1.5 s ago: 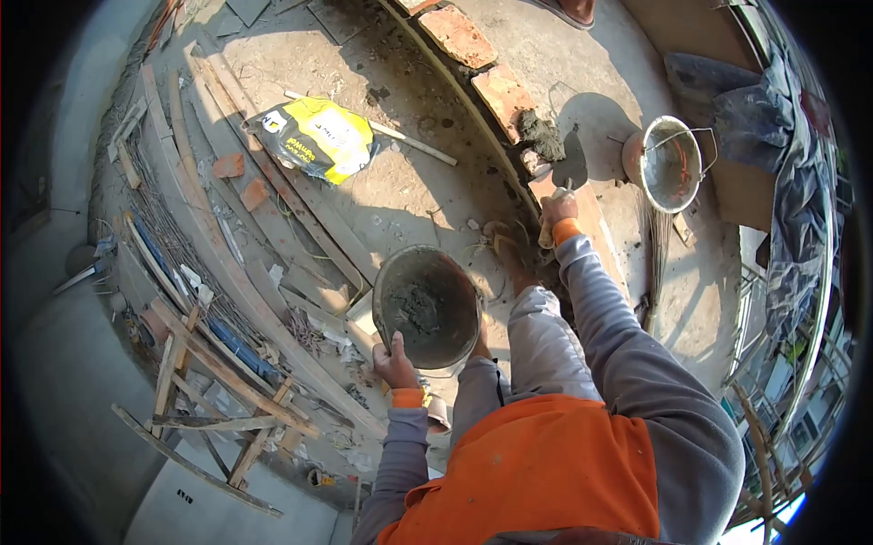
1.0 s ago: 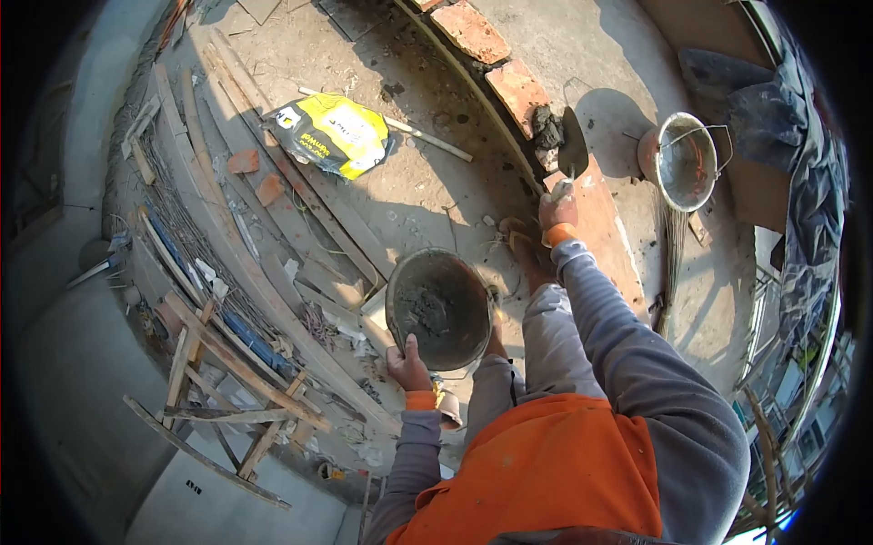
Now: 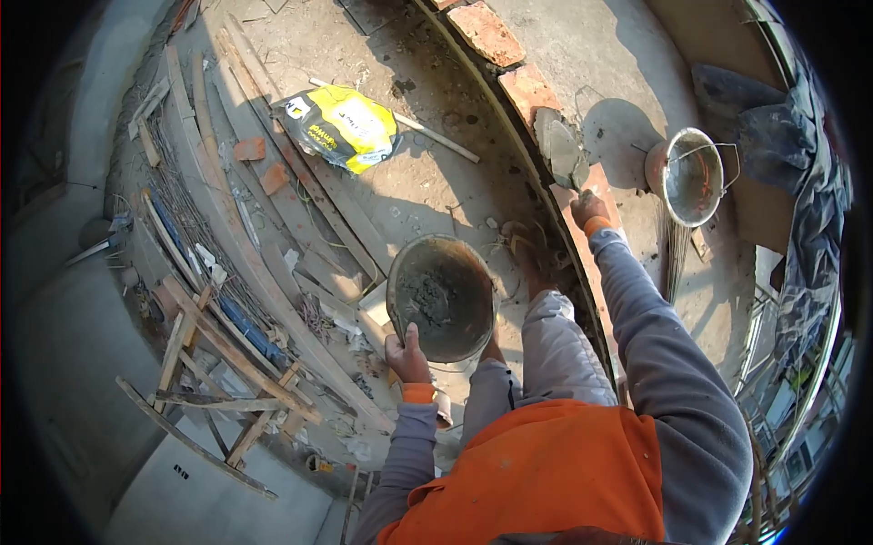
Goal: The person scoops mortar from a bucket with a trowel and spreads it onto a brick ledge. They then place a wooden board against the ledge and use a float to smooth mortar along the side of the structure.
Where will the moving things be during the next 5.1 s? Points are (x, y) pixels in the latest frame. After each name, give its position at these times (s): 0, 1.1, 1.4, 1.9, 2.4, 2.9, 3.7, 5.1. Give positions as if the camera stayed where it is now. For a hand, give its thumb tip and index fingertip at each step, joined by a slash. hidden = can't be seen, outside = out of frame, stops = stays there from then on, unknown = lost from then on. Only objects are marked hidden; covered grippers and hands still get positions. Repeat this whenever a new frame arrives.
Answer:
dark mortar bucket: (441, 300) (434, 299) (395, 320) (293, 407) (267, 437) (280, 438) (241, 510) (370, 259)
pointed trowel with wooden handle: (565, 161) (611, 212) (529, 276) (355, 363) (335, 357) (332, 370) (324, 497) (521, 73)
left hand: (410, 325)/(409, 342) (392, 319)/(388, 336) (363, 333)/(353, 353) (263, 412)/(262, 422) (250, 432)/(245, 436) (264, 432)/(258, 435) (228, 503)/(231, 497) (331, 291)/(334, 316)
right hand: (576, 199)/(583, 197) (623, 219)/(619, 230) (580, 340)/(583, 317) (425, 391)/(418, 370) (400, 398)/(405, 384) (375, 409)/(380, 386) (359, 524)/(347, 498) (546, 98)/(555, 95)

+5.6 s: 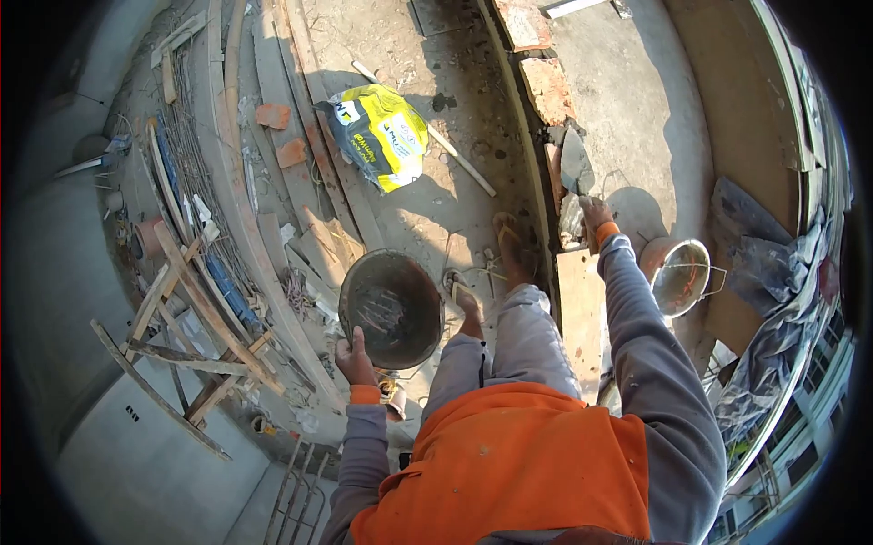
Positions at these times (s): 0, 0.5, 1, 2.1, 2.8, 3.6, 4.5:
dark mortar bucket: (391, 309) (357, 337) (291, 436) (371, 325) (358, 348) (361, 338) (472, 410)
pointed trowel with wooden handle: (577, 170) (467, 312) (351, 414) (655, 229) (599, 155) (563, 434) (512, 510)
left hand: (354, 330)/(359, 350) (331, 352)/(325, 363) (285, 441)/(281, 446) (328, 337)/(332, 353) (314, 376)/(323, 370) (342, 348)/(332, 342) (461, 415)/(469, 401)
right hand: (586, 198)/(585, 209) (507, 377)/(515, 344) (367, 434)/(376, 425) (610, 332)/(622, 276) (579, 212)/(599, 195) (534, 445)/(542, 442) (491, 507)/(491, 506)

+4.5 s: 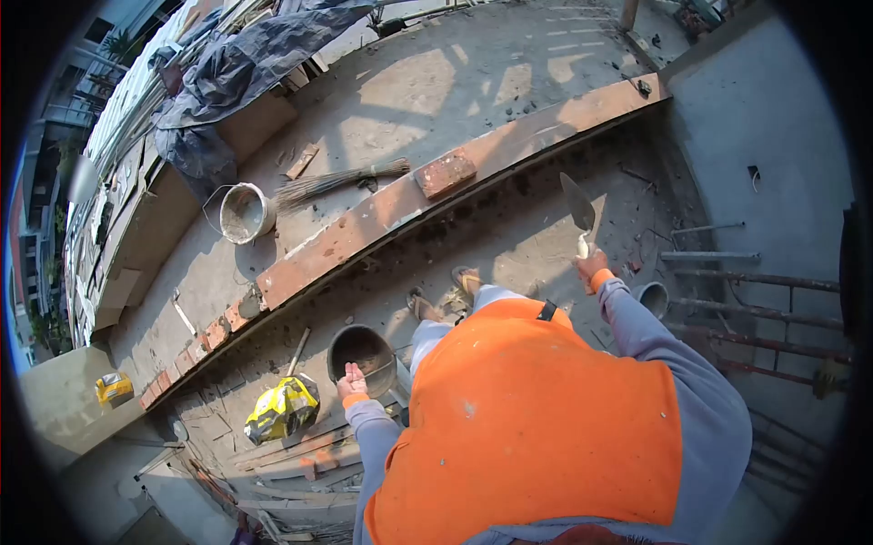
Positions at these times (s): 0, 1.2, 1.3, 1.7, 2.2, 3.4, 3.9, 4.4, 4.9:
dark mortar bucket: (360, 358) (582, 306) stops
pointed trowel with wooden handle: (580, 214) (674, 298) (667, 304) (673, 321) (690, 289) (656, 227) (626, 162) (578, 150) (626, 143)
left hand: (348, 375)/(346, 365) (457, 273)/(445, 263) (430, 285)/(416, 277) (494, 229)/(480, 224) (547, 182)/(532, 170) (620, 119)/(626, 103) (626, 109)/(624, 99) (620, 106)/(617, 99) (619, 105)/(617, 97)
right hand: (574, 259)/(583, 252) (649, 308)/(651, 309) (647, 314)/(648, 313) (663, 318)/(660, 321) (683, 281)/(680, 285) (656, 222)/(653, 226) (641, 178)/(639, 178) (585, 147)/(587, 147) (631, 145)/(632, 147)

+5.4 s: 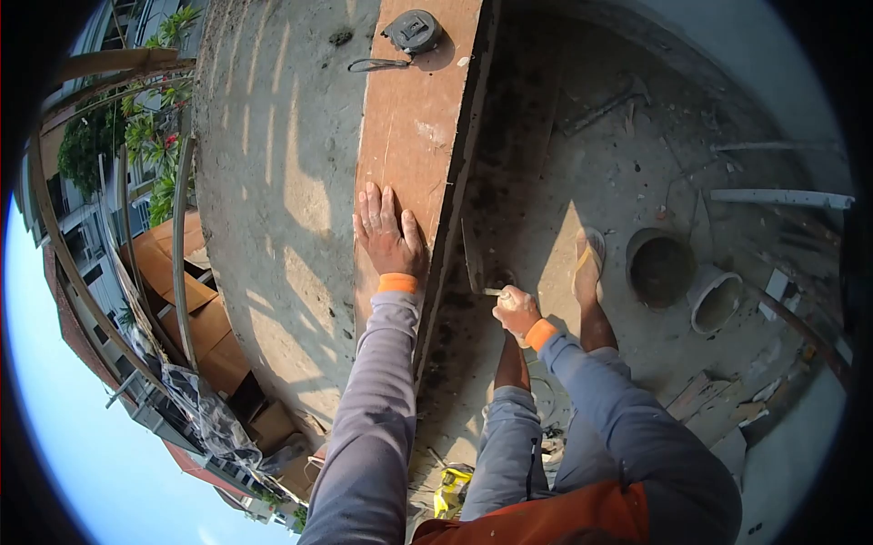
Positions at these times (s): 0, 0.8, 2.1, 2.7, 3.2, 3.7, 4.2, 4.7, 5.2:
pointed trowel with wooden handle: (476, 270) (641, 274) hidden hidden hidden hidden hidden hidden hidden
left hand: (405, 213)/(387, 189) (404, 217)/(382, 195) (545, 513)/(545, 506) (526, 529)/(530, 522) (570, 515)/(577, 508) (528, 530)/(535, 523) (534, 518)/(543, 512) (496, 541)/(501, 537) (464, 538)/(470, 535)
right hand: (498, 306)/(502, 304) (653, 335)/(660, 324) (529, 397)/(524, 377) (405, 495)/(395, 483) (377, 474)/(371, 465) (379, 501)/(376, 496) (388, 514)/(386, 510) (381, 502)/(378, 499) (354, 502)/(351, 498)

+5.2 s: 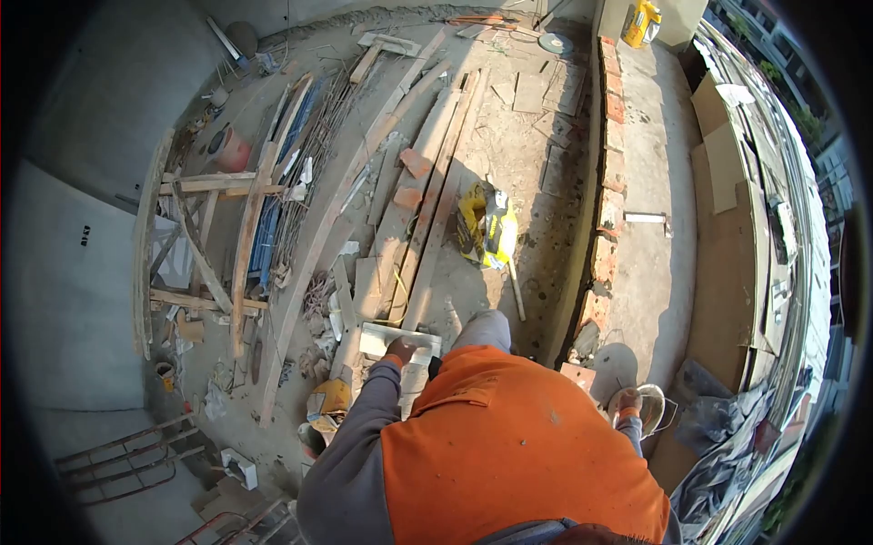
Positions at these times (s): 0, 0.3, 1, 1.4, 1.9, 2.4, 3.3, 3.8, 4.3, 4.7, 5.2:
left hand: (416, 346)/(409, 341) (426, 281)/(419, 278) (487, 168)/(481, 169) (481, 144)/(473, 145) (477, 148)/(469, 154) (451, 48)/(445, 54) (456, 37)/(451, 44) (446, 44)/(443, 52) (478, 29)/(479, 36) (510, 4)/(514, 8) outside
right hand: (621, 392)/(625, 389) (623, 353)/(624, 351) (640, 265)/(643, 265) (662, 162)/(663, 162) (615, 108)/(616, 108) (595, 74)/(597, 75) (548, 20)/(549, 23) (535, 13)/(536, 15) (463, 4)/(463, 5) (423, 31)/(424, 33) (403, 55)/(402, 54)

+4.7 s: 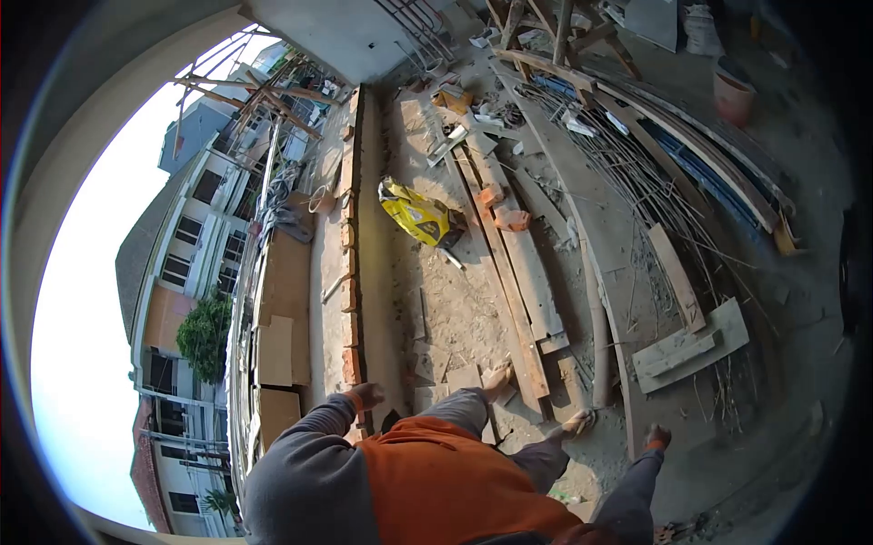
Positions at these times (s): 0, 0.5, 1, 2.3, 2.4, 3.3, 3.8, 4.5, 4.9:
large gray wooden float: (690, 347) (688, 348) (703, 399) (736, 355) (726, 374) (512, 275) (454, 233) (396, 163) (406, 162)
left hand: (384, 397)/(383, 394) (372, 426)/(369, 426) (401, 411)/(403, 408) (396, 390)/(391, 391) (385, 401)/(380, 406) (343, 339)/(345, 340) (352, 358)/(355, 366) (333, 279)/(335, 284) (310, 233)/(312, 237)
right hand: (654, 423)/(655, 426) (666, 362)/(677, 370) (687, 435)/(693, 435) (720, 377)/(734, 377) (709, 401)/(733, 401) (524, 315)/(543, 304) (466, 248)/(480, 245) (399, 171)/(412, 161) (404, 176)/(415, 176)

